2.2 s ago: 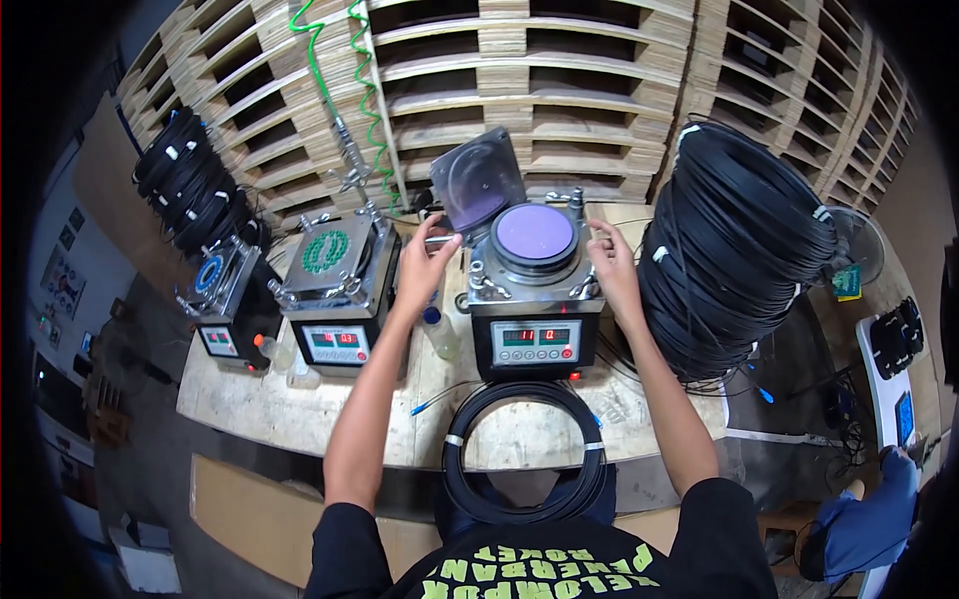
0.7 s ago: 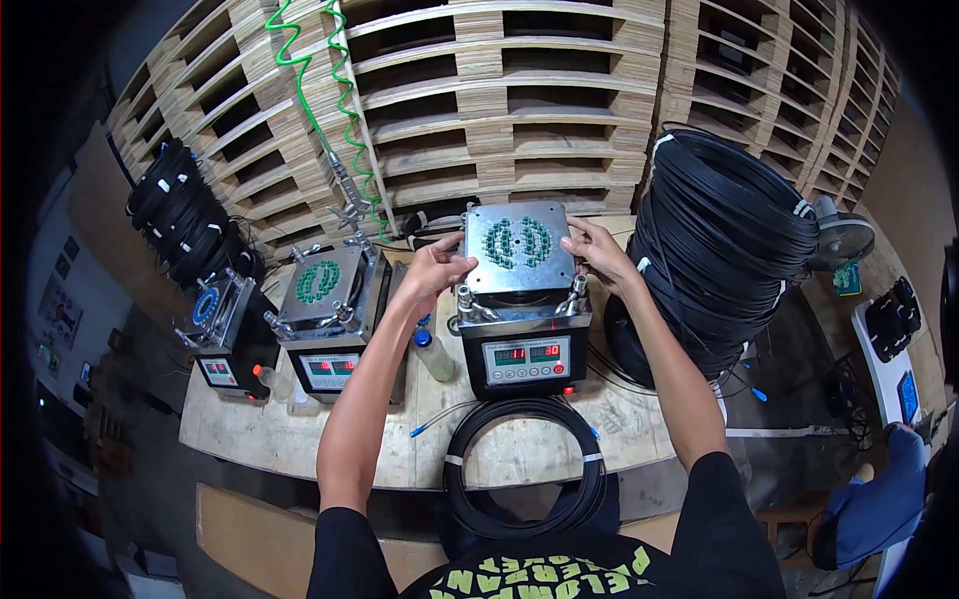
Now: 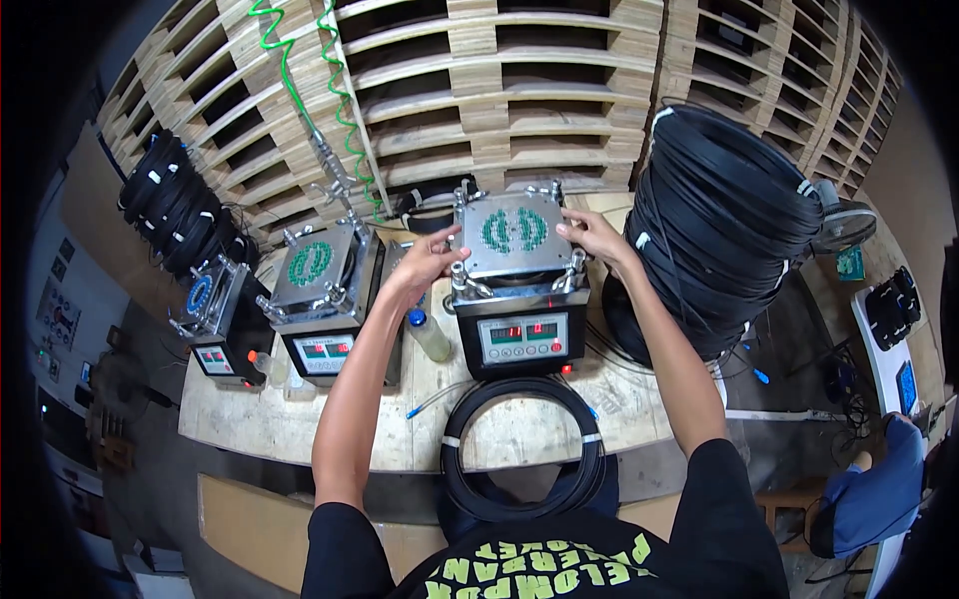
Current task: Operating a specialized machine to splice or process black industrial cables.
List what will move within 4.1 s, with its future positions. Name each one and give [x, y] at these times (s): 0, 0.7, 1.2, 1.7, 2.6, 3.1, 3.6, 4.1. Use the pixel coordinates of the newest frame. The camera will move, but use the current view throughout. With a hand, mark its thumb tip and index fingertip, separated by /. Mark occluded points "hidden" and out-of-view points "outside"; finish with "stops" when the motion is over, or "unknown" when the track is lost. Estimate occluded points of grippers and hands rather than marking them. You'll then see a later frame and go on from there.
black cable coil with blue connectors: [523, 451] [521, 449] [525, 456] [517, 475] [259, 331] [268, 291] [267, 325] [269, 331]
left hand: [478, 250]/[464, 226] [475, 410]/[460, 385] [475, 421]/[468, 393] [463, 439]/[449, 419] [246, 300]/[226, 269] [281, 284]/[274, 251] [271, 250]/[283, 231] [270, 202]/[284, 204]
right hand: [562, 224]/[566, 207] [568, 415]/[585, 391] [569, 425]/[584, 398] [568, 436]/[578, 401] [329, 272]/[346, 243] [351, 275]/[372, 252] [357, 258]/[367, 244] [338, 220]/[335, 175]

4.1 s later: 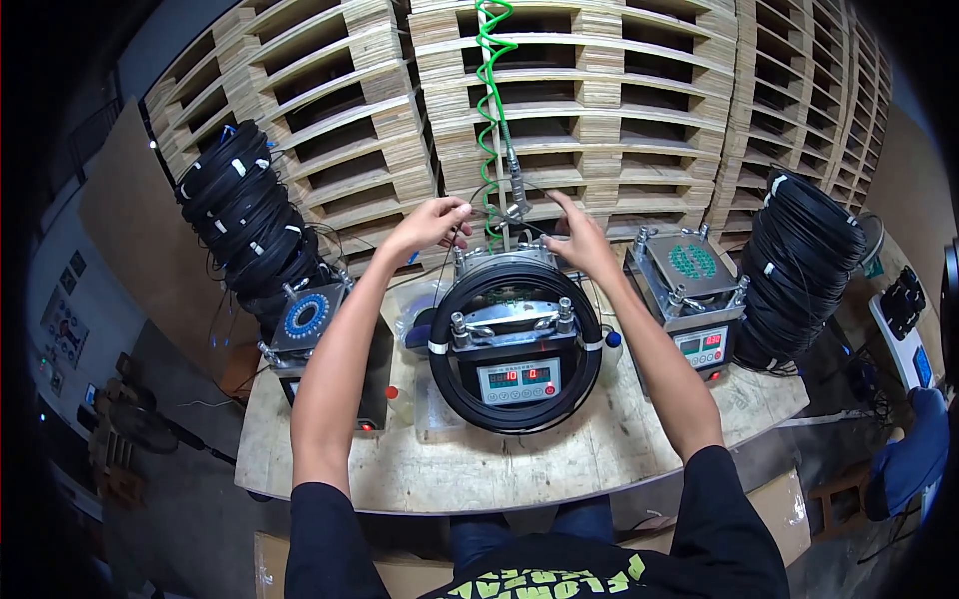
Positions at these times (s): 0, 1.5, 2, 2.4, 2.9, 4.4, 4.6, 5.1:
black cable coil with blue connectors: [515, 347] [494, 295] [494, 297] [504, 328] stops
left hand: [462, 212]/[466, 219] [454, 93]/[457, 82] [489, 161]/[483, 158] [472, 235]/[466, 239] [472, 264]/[479, 260] [471, 262]/[472, 258] [474, 264]/[474, 263] [485, 260]/[485, 262]
right hand: [538, 243]/[542, 197] [543, 111]/[531, 103] [530, 109]/[521, 106] [542, 213]/[533, 213] [522, 263]/[516, 258] [519, 262]/[522, 260] [521, 259]/[506, 252] [545, 253]/[528, 240]

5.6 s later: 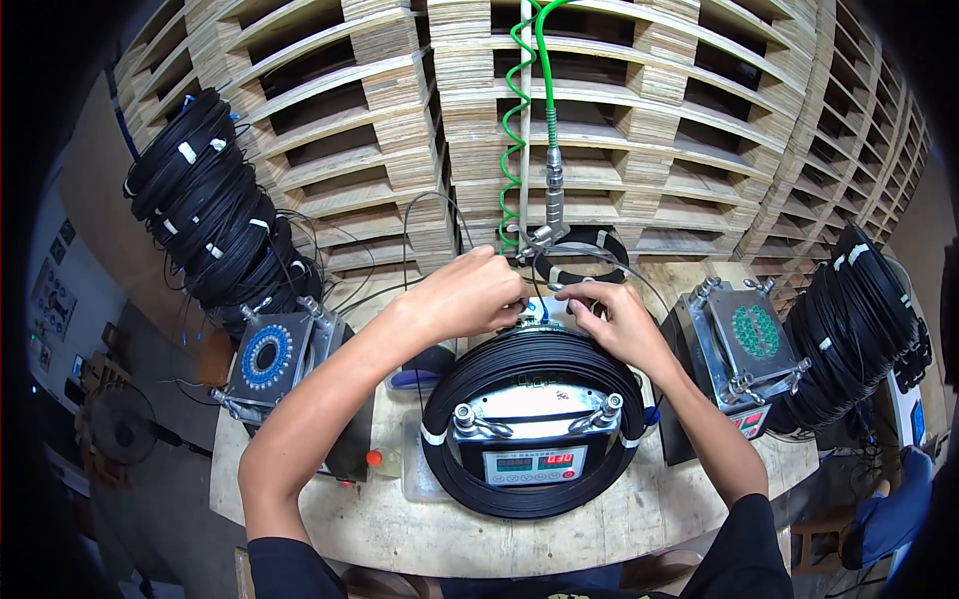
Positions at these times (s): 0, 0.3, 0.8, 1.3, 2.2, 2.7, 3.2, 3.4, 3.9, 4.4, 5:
left hand: [511, 312]/[510, 306] [516, 310]/[514, 301] [506, 311]/[501, 307] [523, 318]/[516, 319] [419, 224]/[429, 223] [501, 296]/[501, 297] [491, 295]/[503, 290] [493, 294]/[508, 290] [492, 294]/[505, 291] [495, 276]/[509, 272] [463, 257]/[471, 261]
right hand: [577, 307]/[565, 296] [577, 305]/[564, 297] [588, 288]/[577, 276] [589, 287]/[577, 276] [543, 269]/[554, 262] [557, 257]/[574, 262] [595, 253]/[593, 255] [593, 261]/[596, 248] [594, 264]/[600, 247] [589, 257]/[599, 241] [585, 262]/[597, 246]

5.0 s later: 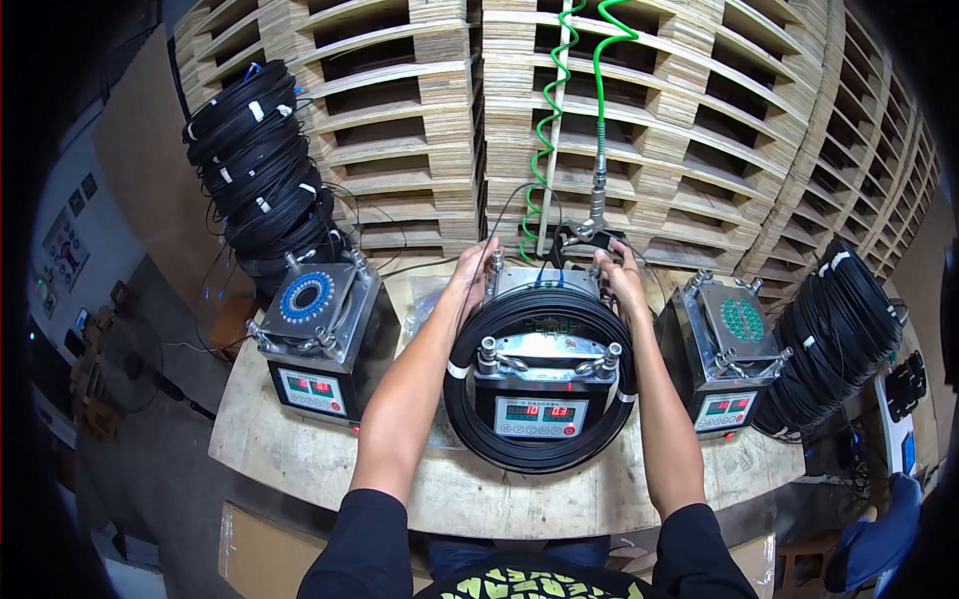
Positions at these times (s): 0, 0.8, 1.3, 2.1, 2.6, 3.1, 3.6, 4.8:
left hand: [496, 236]/[501, 241] [481, 236]/[494, 245] [478, 237]/[494, 239] [497, 337]/[494, 314] [493, 360]/[490, 350] [468, 352]/[458, 352] [470, 359]/[455, 349] [458, 356]/[462, 356]
right hand: [600, 250]/[611, 240] [604, 251]/[614, 244] [604, 250]/[613, 244] [609, 260]/[616, 252] [641, 317]/[635, 309] [643, 322]/[638, 312] [643, 323]/[637, 313] [609, 379]/[618, 377]

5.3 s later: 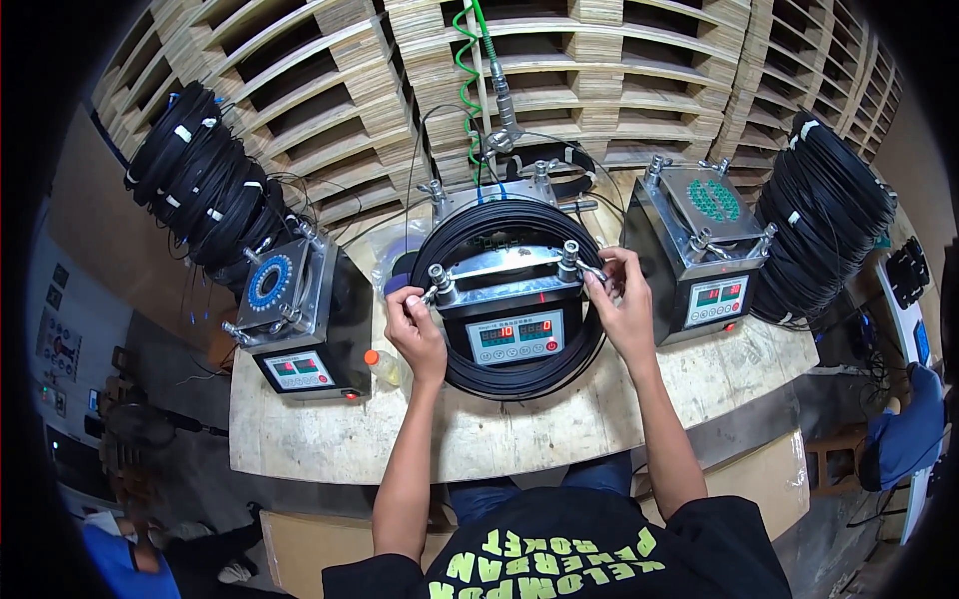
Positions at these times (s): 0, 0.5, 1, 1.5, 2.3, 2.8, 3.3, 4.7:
left hand: [412, 298]/[419, 295] [413, 297]/[419, 294] [414, 293]/[419, 291] [415, 292]/[418, 290] [414, 305]/[418, 295] [409, 315]/[427, 313] [406, 295]/[413, 286] [410, 267]/[416, 262]
right hand: [597, 268]/[605, 256] [591, 272]/[596, 269] [547, 348]/[544, 302] [551, 346]/[536, 303] [590, 313]/[620, 285] [590, 312]/[614, 288] [617, 293]/[626, 295] [618, 227]/[614, 218]

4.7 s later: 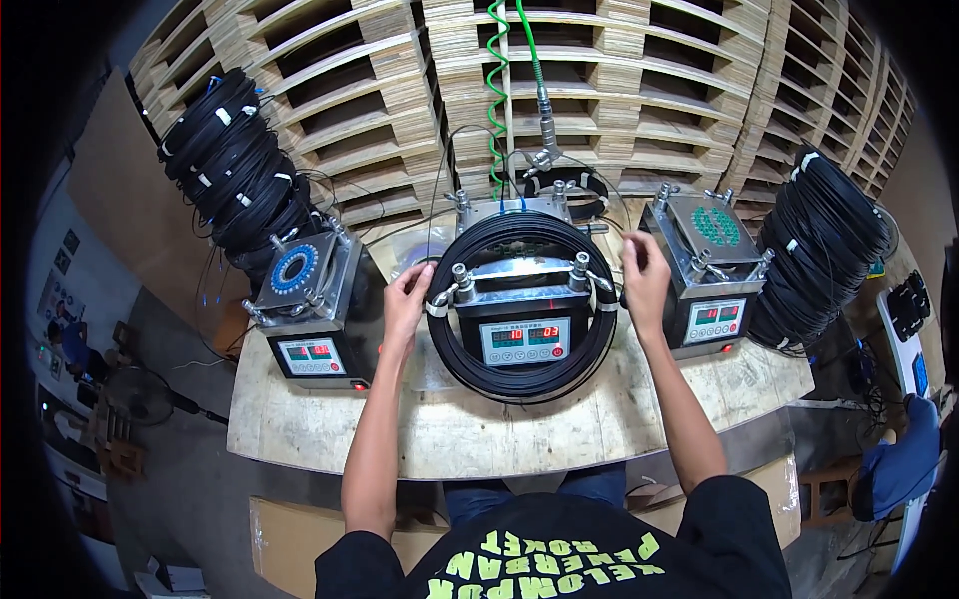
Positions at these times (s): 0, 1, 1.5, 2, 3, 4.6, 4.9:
left hand: [429, 268]/[434, 265] [425, 280]/[429, 277] [425, 279]/[428, 276] [421, 280]/[425, 280] [418, 270]/[420, 275] [436, 240]/[440, 233] [467, 235]/[470, 224]
right hand: [623, 244]/[621, 236] [625, 255]/[617, 258] [625, 265]/[621, 283] [620, 279]/[619, 291] [611, 338]/[611, 327] [632, 280]/[627, 283] [578, 234]/[573, 222]

